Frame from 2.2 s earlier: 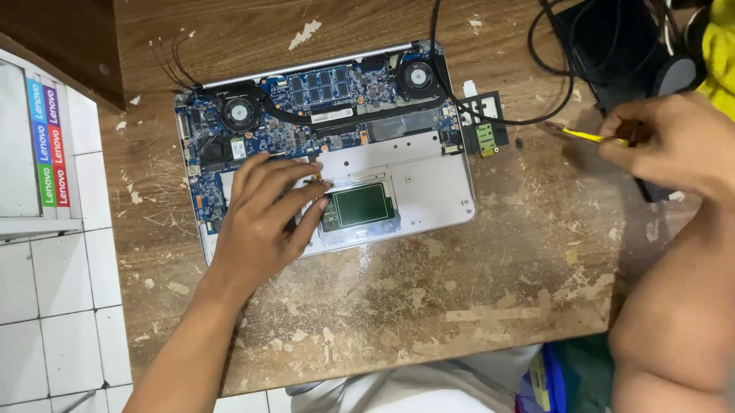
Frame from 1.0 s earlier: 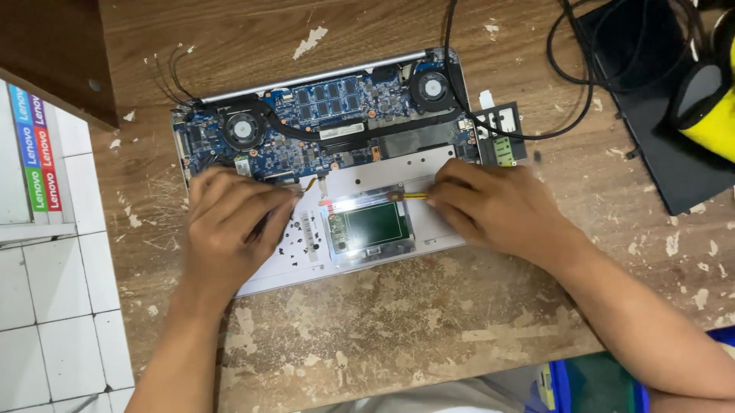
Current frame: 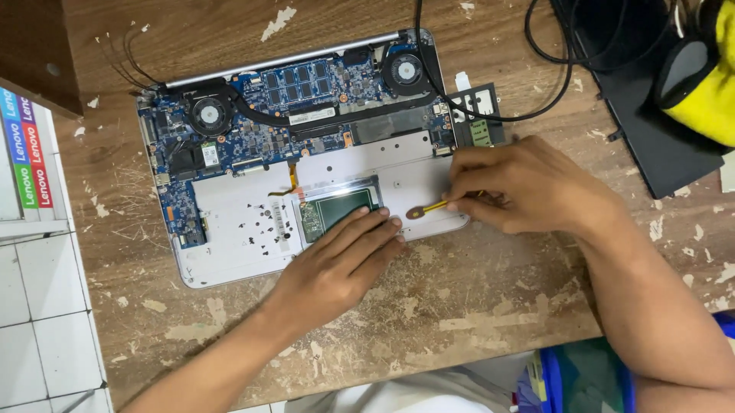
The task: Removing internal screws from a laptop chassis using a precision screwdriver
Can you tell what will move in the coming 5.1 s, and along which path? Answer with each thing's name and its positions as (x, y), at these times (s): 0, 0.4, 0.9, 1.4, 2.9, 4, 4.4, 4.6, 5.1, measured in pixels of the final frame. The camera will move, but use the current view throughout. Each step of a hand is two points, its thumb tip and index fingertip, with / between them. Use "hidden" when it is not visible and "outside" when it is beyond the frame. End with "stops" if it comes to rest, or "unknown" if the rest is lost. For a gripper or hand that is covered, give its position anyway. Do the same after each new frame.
yellow precision screwdriver: (444, 204) (447, 196) (453, 165) (459, 164) (454, 181) (450, 163) (445, 167) (453, 183) (454, 175)
left hand: (377, 256)/(400, 245) (392, 250)/(397, 243) (392, 243)/(392, 240) (396, 248)/(392, 237) outside (403, 247)/(397, 214) stops
right hand: (455, 202)/(451, 204) (455, 197)/(450, 197) (457, 171)/(468, 167) (466, 175)/(475, 169) (455, 190)/(457, 190) (453, 171)/(467, 170) (453, 174)/(464, 174) (455, 191)/(468, 191) (456, 182)/(467, 183)

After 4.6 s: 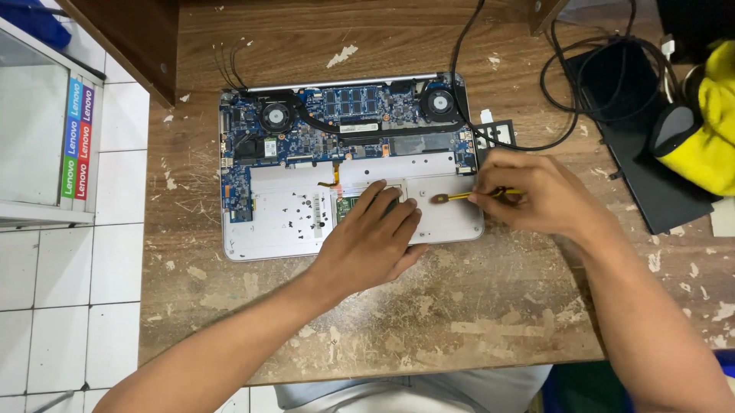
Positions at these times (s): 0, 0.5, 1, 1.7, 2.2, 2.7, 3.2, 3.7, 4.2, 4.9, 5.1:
yellow precision screwdriver: (473, 195) (475, 188) (472, 198) (473, 198) (484, 184) (450, 179) (465, 171) (444, 183) (441, 200) (447, 205) (448, 221)
left hand: (425, 244)/(417, 216) (427, 245)/(417, 217) (426, 247)/(420, 218) (429, 249)/(431, 188) (427, 244)/(419, 187) (429, 242)/(413, 181) (430, 244)/(412, 176) (429, 243)/(413, 168) (430, 245)/(411, 170) (432, 244)/(415, 175) (432, 245)/(417, 180)
right hand: (475, 202)/(486, 203) (476, 194)/(486, 195) (474, 204)/(482, 203) (471, 204)/(481, 199) (482, 191)/(494, 191) (451, 184)/(462, 185) (462, 170)/(475, 175) (447, 192)/(457, 193) (448, 209)/(457, 208) (451, 210)/(462, 213) (457, 229)/(464, 229)

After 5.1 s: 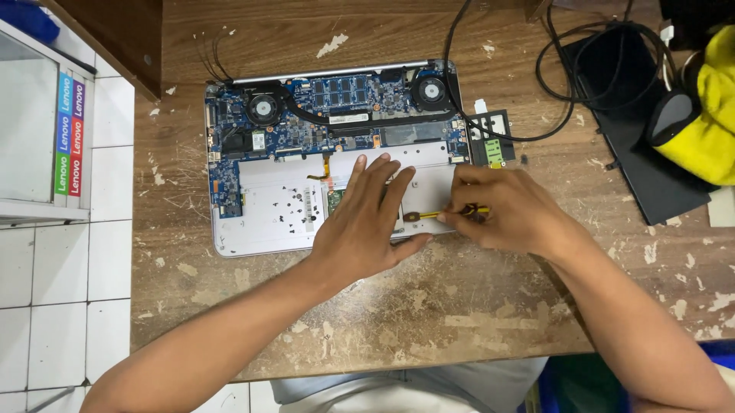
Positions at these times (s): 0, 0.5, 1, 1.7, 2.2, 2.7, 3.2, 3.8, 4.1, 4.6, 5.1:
yellow precision screwdriver: (443, 213) (464, 214) (471, 213) (457, 178) (463, 203) (483, 170) (483, 211) (488, 178) (485, 189) (483, 196) (484, 187)
left hand: (427, 238)/(411, 172) (429, 237)/(415, 184) (428, 237)/(416, 184) (430, 237)/(412, 179) (429, 237)/(412, 176) (428, 236)/(419, 186) (427, 235)/(418, 189) (423, 230)/(412, 189) stops
right hand: (453, 222)/(459, 221) (474, 224)/(479, 221) (474, 221)/(488, 219) (457, 178)/(469, 181) (467, 207)/(477, 207) (486, 176)/(498, 173) (488, 214)/(498, 217) (488, 185)/(501, 184) (491, 195)/(495, 192) (492, 204)/(500, 202) (498, 198)/(501, 197)

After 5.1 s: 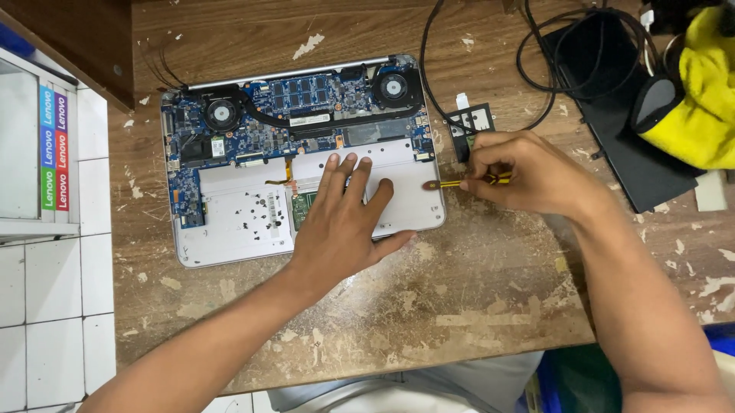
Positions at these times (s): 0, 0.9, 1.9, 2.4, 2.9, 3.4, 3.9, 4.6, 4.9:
yellow precision screwdriver: (465, 182) (468, 165) (426, 174) (439, 191) (441, 174) (440, 163) (462, 163) (451, 204) (462, 181)
right hand: (480, 193)/(482, 192) (470, 171)/(484, 170) (432, 181)/(441, 182) (439, 197)/(450, 195) (447, 186)/(446, 172) (457, 168)/(451, 165) (472, 169)/(479, 164) (460, 204)/(470, 204) (468, 185)/(480, 182)

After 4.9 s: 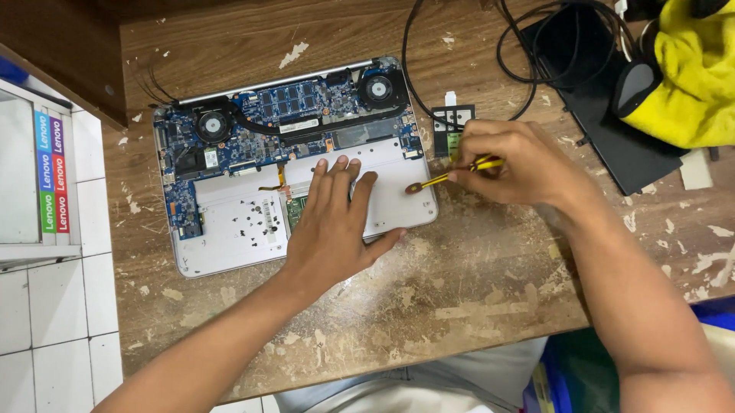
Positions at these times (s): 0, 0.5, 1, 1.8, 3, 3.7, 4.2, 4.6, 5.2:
yellow precision screwdriver: (451, 176) (454, 177) (434, 202) (438, 185) (423, 195) (419, 178) (426, 203) (448, 209) (440, 207)
left hand: (401, 234)/(372, 178) (401, 234)/(371, 178) (402, 235)/(371, 178) (401, 234)/(370, 179) (401, 235)/(371, 179) (399, 235)/(367, 163) stops
right hand: (457, 180)/(468, 175) (462, 183)/(473, 177) (441, 203)/(452, 200) (443, 190)/(453, 181) (423, 199)/(432, 189) (421, 182)/(424, 178) (434, 208)/(440, 205) (456, 211)/(464, 208) (450, 210)/(462, 208)

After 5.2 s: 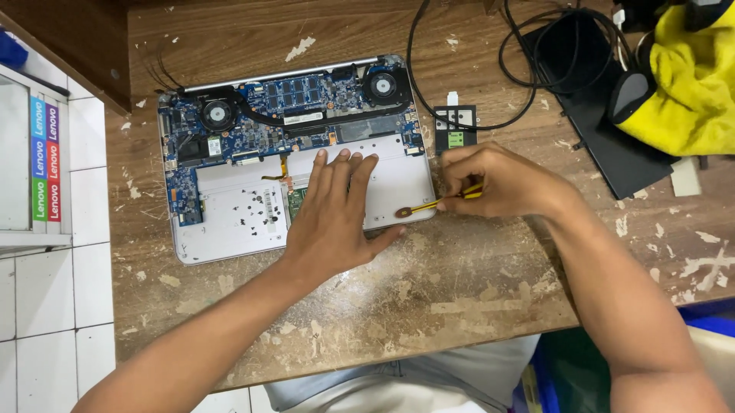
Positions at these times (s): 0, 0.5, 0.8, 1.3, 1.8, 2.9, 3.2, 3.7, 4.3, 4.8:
yellow precision screwdriver: (439, 202) (465, 200) (477, 179) (466, 186) (450, 199) (408, 214) (411, 205) (413, 208) (442, 205) (434, 167)
left hand: (402, 231)/(374, 158) (403, 230)/(375, 158) (403, 230)/(375, 157) (403, 229)/(375, 158) (404, 231)/(375, 160) (394, 243)/(382, 164) (395, 239)/(382, 161) (396, 236)/(380, 161) (396, 234)/(379, 161) (396, 228)/(376, 160)
right hand: (449, 205)/(461, 203) (472, 207)/(481, 206) (474, 182)/(490, 180) (470, 188)/(481, 181) (458, 205)/(470, 203) (411, 218)/(420, 215) (411, 209)/(427, 208) (422, 211)/(433, 211) (455, 210)/(465, 210) (435, 174)/(451, 171)

